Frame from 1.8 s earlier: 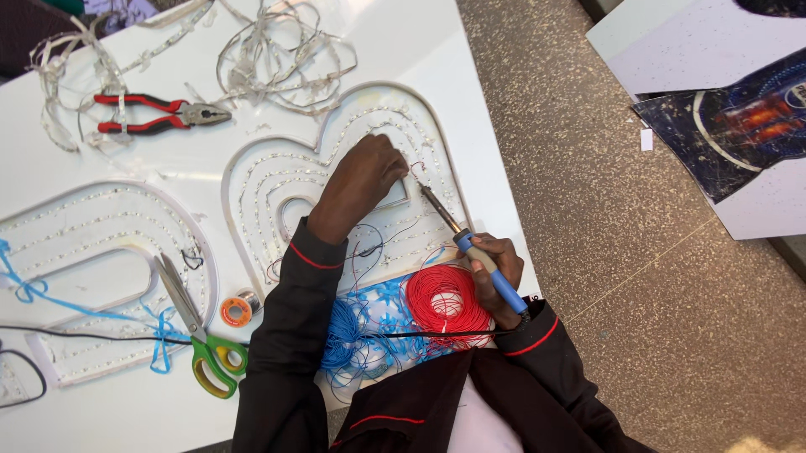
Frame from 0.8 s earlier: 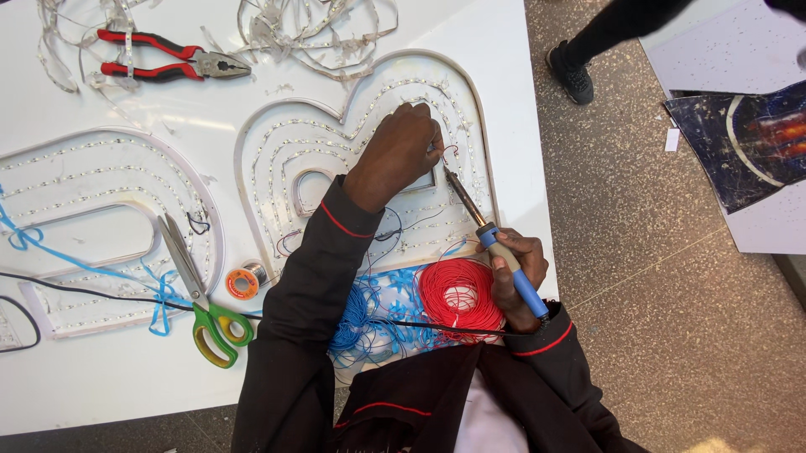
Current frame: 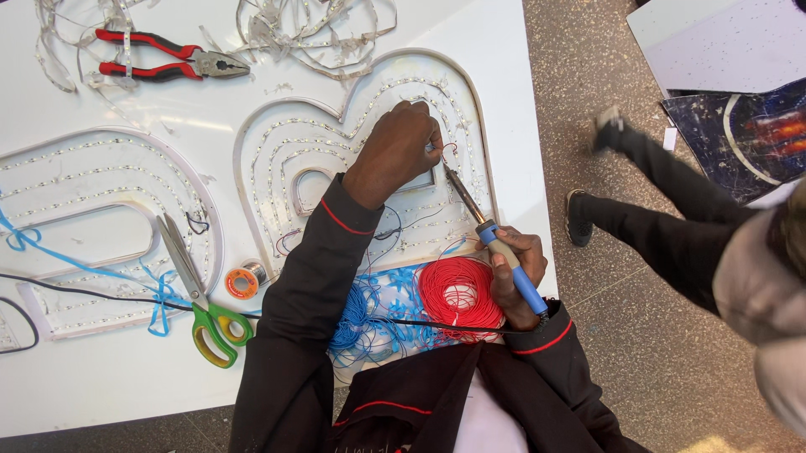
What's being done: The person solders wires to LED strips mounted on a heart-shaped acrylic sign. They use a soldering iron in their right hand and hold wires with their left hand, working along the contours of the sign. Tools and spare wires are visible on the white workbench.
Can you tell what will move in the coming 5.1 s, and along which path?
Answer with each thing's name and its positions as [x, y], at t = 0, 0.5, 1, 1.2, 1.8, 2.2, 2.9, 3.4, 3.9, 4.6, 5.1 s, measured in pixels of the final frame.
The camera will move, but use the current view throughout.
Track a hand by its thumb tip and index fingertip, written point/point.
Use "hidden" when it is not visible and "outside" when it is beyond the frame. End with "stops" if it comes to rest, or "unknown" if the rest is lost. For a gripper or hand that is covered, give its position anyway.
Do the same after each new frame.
left hand: [435, 151]/[435, 151] [434, 151]/[433, 152] [436, 151]/[435, 151] [436, 151]/[433, 152] [435, 151]/[432, 153] [435, 151]/[431, 153] [434, 153]/[432, 153] [435, 154]/[433, 154] [437, 153]/[434, 153] [435, 174]/[439, 140] [448, 145]/[457, 146]

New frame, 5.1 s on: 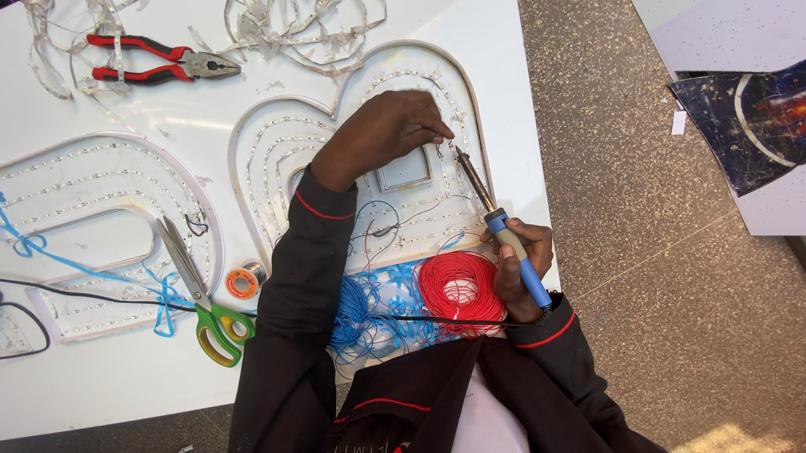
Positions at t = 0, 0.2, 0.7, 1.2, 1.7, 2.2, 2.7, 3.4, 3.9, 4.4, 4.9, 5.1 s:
blue and grey soldering iron: [500, 226] [500, 227] [503, 226] [502, 228] [498, 228] [499, 229] [498, 225] [497, 225] [501, 224] [501, 152] [482, 140] [479, 140]
left hand: [441, 139]/[451, 140] [457, 137]/[464, 136] [449, 137]/[450, 134] [455, 140]/[447, 141] [450, 138]/[443, 138] [451, 137]/[448, 135] [443, 135]/[442, 131] [444, 135]/[441, 134] [450, 135]/[445, 133] [455, 151]/[441, 156] [454, 154]/[436, 159] [450, 156]/[438, 159]
right hand: [507, 248]/[508, 231] [510, 248]/[508, 229] [511, 248]/[510, 229] [510, 245]/[506, 230] [507, 243]/[505, 229] [506, 244]/[504, 229] [506, 242]/[504, 227] [504, 240]/[502, 226] [508, 245]/[507, 228] [461, 180]/[472, 182] [454, 159]/[462, 165] [461, 162]/[460, 165]

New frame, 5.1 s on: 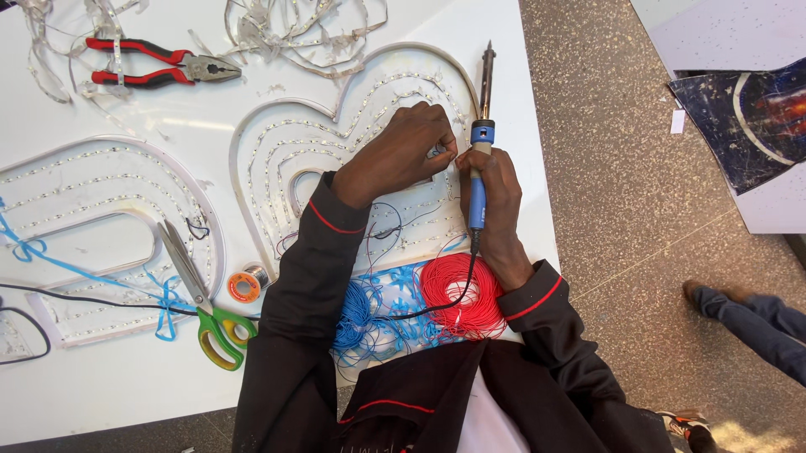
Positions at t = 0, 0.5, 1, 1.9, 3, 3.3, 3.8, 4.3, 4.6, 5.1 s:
blue and grey soldering iron: [482, 140] [502, 145] [508, 240] [500, 229] stops
left hand: [453, 157]/[441, 159] [447, 141]/[439, 141] [450, 135]/[443, 133] stops
right hand: [464, 162]/[463, 165] [478, 170]/[476, 170] [509, 259]/[515, 246] [508, 244]/[507, 235] stops

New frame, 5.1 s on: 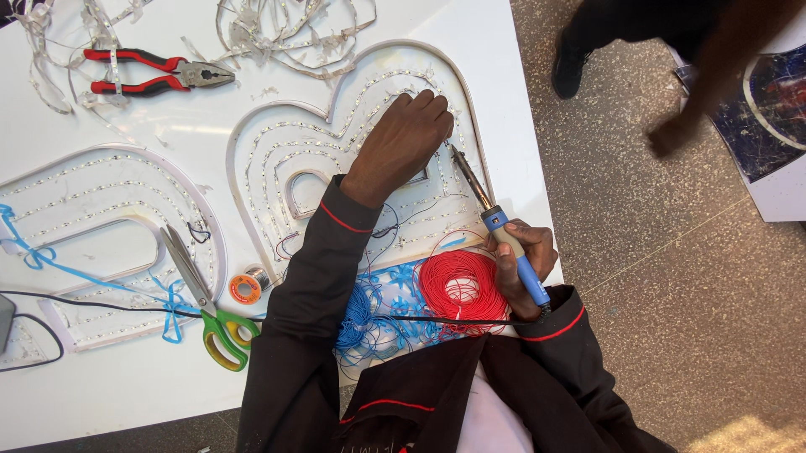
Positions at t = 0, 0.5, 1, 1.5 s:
blue and grey soldering iron: [499, 226] [512, 237] [492, 225] [489, 221]
right hand: [507, 242]/[507, 233] [503, 250]/[516, 247] [488, 230]/[500, 226] [487, 225]/[499, 224]

